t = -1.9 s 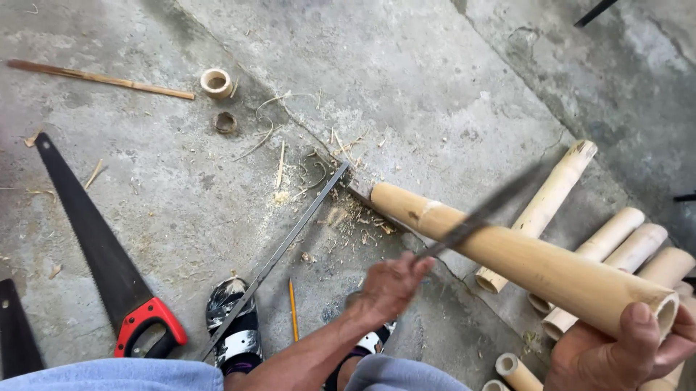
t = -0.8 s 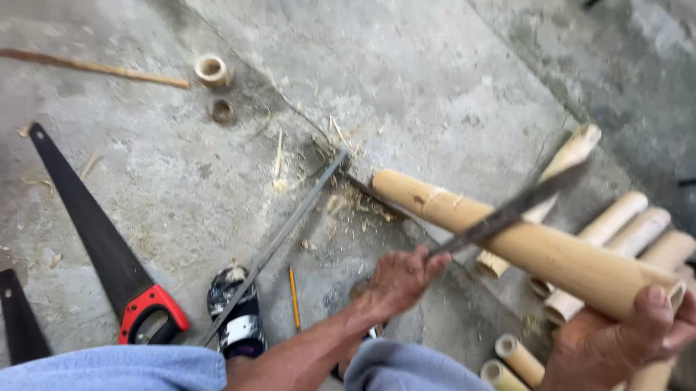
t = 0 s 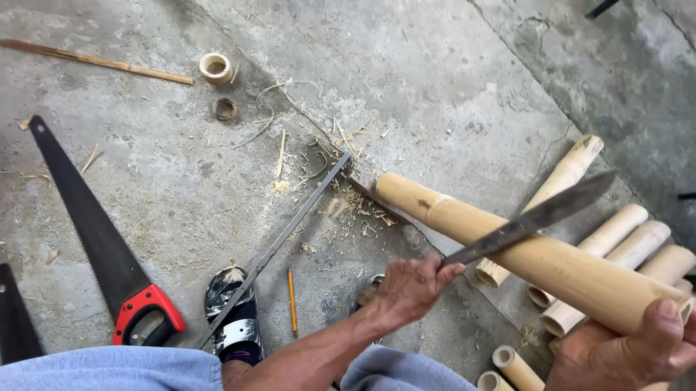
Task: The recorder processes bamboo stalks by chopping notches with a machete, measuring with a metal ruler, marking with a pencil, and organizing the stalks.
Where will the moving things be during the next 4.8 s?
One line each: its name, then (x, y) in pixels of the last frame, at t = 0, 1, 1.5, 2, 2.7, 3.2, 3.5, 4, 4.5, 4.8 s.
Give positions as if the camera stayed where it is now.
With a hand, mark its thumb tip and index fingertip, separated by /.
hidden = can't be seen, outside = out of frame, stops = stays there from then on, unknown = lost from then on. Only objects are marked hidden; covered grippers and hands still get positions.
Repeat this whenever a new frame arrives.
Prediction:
machete: (506, 235) (405, 198) (488, 238) (404, 202) (463, 224) (473, 233) (403, 199) (431, 211) (445, 213) (439, 215)
left hand: (446, 263)/(427, 274) (393, 228)/(379, 248) (448, 268)/(427, 278) (393, 232)/(380, 251) (427, 254)/(407, 268) (434, 255)/(413, 263) (389, 229)/(376, 249) (409, 239)/(391, 256) stops
right hand: (657, 312)/(669, 293) (662, 307)/(676, 307) (659, 309)/(658, 301) (655, 309)/(658, 307) (667, 315)/(685, 293) (681, 316)/(667, 273) (687, 316)/(677, 283) (680, 309)/(675, 280) (681, 307)/(675, 279) (687, 309)/(684, 279)

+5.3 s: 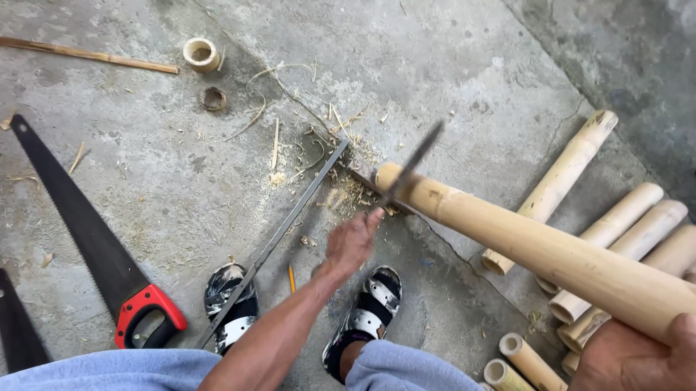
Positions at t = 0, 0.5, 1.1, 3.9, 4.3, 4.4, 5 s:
machete: (400, 182) (507, 233) (439, 202) (390, 177) (389, 180) (406, 187) (426, 192)
long bamboo tube: (535, 245) (533, 244) (541, 246) hidden (536, 226) (538, 229) (513, 232)
left hand: (380, 216)/(368, 238) (459, 266)/(433, 273) (414, 237)/(399, 251) (376, 210)/(367, 233) (371, 212)/(366, 236) (386, 219)/(377, 243) (400, 232)/(384, 249)
right hand: (694, 316)/(692, 275) (663, 315)/(693, 291) (673, 317)/outside unknown

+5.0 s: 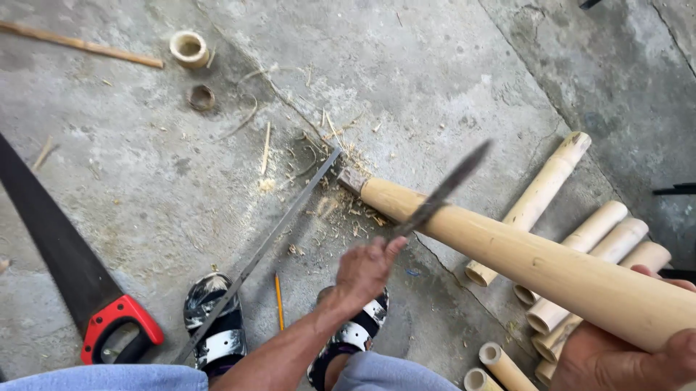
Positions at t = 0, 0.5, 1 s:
machete: (428, 206) (408, 205) (385, 200)
left hand: (402, 246)/(383, 261) (389, 243)/(376, 262) (367, 228)/(359, 250)
right hand: (693, 338)/(663, 294) (686, 363)/(659, 303) (618, 309)/(658, 332)

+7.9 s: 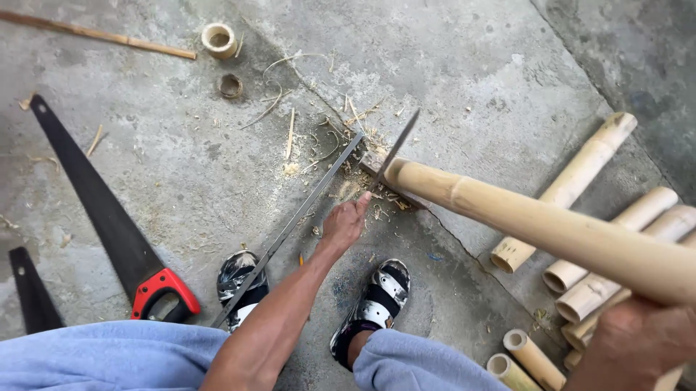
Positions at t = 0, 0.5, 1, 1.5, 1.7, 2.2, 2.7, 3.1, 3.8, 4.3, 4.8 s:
machete: (387, 162) (354, 170) (414, 251) (515, 367) (493, 343) (494, 335) (450, 305) (472, 320) (428, 284) (440, 296) (441, 297)
long bamboo tube: hidden (540, 235) (505, 311) (474, 329) (474, 329) (481, 336) (480, 341) (480, 340) (477, 331) (481, 337) (483, 336)
left hand: (365, 196)/(359, 223) (343, 231)/(337, 246) (369, 323)/(349, 322) outside (426, 376)/(398, 375) (432, 377)/(404, 375) (408, 345)/(388, 353) (421, 359)/(397, 358) (404, 341)/(386, 343) (408, 341)/(389, 348) (407, 339)/(390, 347)

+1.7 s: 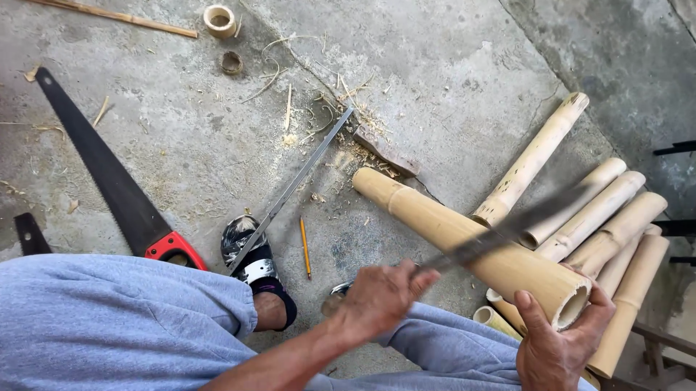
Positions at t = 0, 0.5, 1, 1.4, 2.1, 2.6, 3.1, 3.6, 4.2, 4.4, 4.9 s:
machete: (484, 243) (484, 242) (446, 227) (465, 237) (426, 216) (437, 223) (438, 222) (473, 233) (536, 262) (423, 201) (517, 267)
left hand: (431, 274)/(405, 287) (435, 279)/(409, 290) (413, 260)/(394, 277) (424, 271)/(402, 281) (408, 262)/(390, 274) (412, 259)/(394, 275) (411, 257)/(394, 274) (433, 268)/(411, 280) (459, 288)/(429, 291) (395, 241)/(388, 253) (457, 302)/(425, 311)
right hand: (524, 295)/(578, 282) (527, 306)/(582, 290) (527, 310)/(582, 292) (535, 304)/(582, 293) (563, 307)/(583, 289) (573, 311)/(585, 294) (581, 312)/(587, 295) (581, 310)/(583, 293) (579, 308)/(583, 291) (578, 302)/(586, 291) (543, 317)/(583, 289)

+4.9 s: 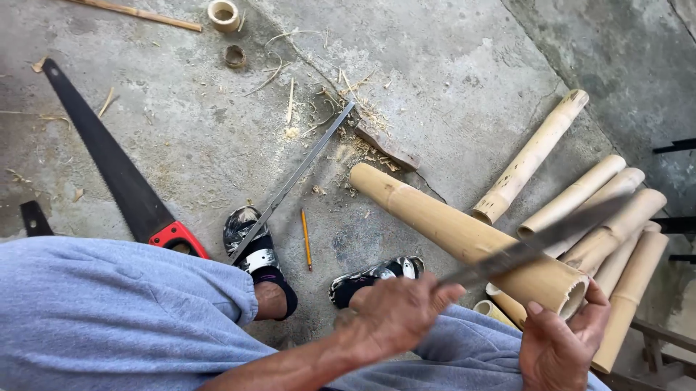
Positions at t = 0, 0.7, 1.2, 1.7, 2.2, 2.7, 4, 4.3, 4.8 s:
machete: (517, 254) (491, 242) (454, 218) (489, 238) (391, 200) (372, 195) (463, 223) (413, 209) (436, 217)
left hand: (455, 288)/(424, 299) (432, 270)/(408, 281) (411, 254)/(391, 275) (430, 278)/(401, 283) (376, 233)/(361, 254) (358, 224)/(346, 245) (413, 267)/(394, 280) (389, 257)/(382, 253) (405, 256)/(389, 271)
right hand: (541, 304)/(581, 277) (535, 315)/(577, 272) (533, 303)/(579, 268) (534, 308)/(583, 276) (527, 309)/(580, 272) (534, 300)/(587, 278) (533, 308)/(599, 285) (534, 308)/(602, 284) (539, 303)/(607, 288)

